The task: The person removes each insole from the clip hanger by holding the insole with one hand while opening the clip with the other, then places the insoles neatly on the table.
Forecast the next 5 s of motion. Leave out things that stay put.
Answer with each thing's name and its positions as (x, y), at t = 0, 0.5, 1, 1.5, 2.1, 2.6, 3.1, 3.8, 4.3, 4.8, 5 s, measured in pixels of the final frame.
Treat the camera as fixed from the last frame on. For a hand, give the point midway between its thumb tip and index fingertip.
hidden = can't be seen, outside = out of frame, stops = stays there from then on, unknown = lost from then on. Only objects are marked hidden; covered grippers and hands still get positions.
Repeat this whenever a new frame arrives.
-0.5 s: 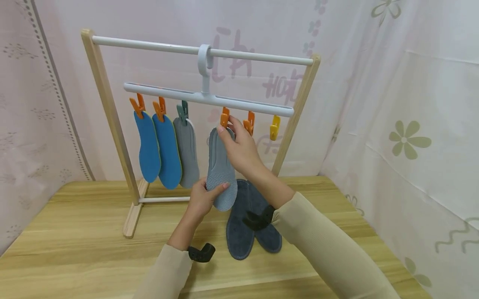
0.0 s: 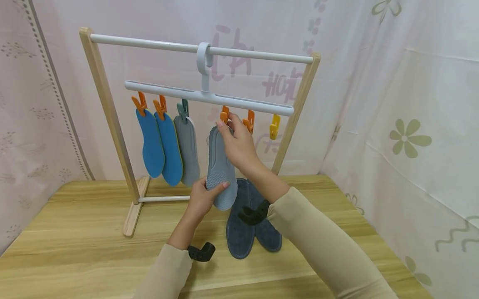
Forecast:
light gray insole: (221, 168) (221, 168) (222, 168) (222, 168) (220, 172) (214, 180) (215, 189) (218, 199) (220, 207) stops
left hand: (235, 180) (234, 180) (235, 181) (234, 183) (233, 185) (224, 195) (224, 201) (226, 209) (228, 214) stops

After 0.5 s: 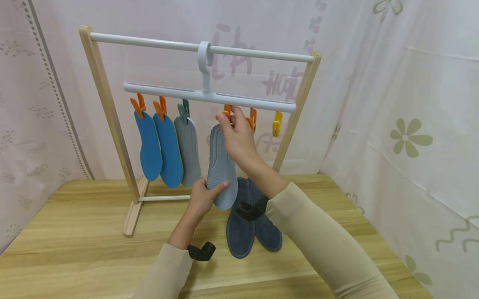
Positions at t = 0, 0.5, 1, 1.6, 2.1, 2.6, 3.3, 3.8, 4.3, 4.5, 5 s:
light gray insole: (222, 168) (222, 167) (222, 168) (221, 171) (214, 180) (216, 188) (218, 199) (220, 206) (220, 207) (219, 209) (220, 214)
left hand: (235, 180) (236, 180) (234, 182) (233, 185) (224, 195) (224, 201) (227, 208) (228, 213) stops

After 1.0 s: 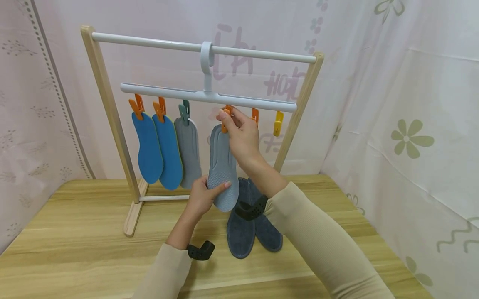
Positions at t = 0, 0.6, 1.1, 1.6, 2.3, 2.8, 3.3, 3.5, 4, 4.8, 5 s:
light gray insole: (223, 168) (222, 171) (216, 180) (217, 188) (220, 199) (221, 206) (221, 207) (220, 209) (221, 214) stops
left hand: (235, 182) (234, 185) (225, 195) (226, 201) (228, 208) (229, 213) (229, 214) (229, 214) (231, 216) (227, 216) (226, 214)

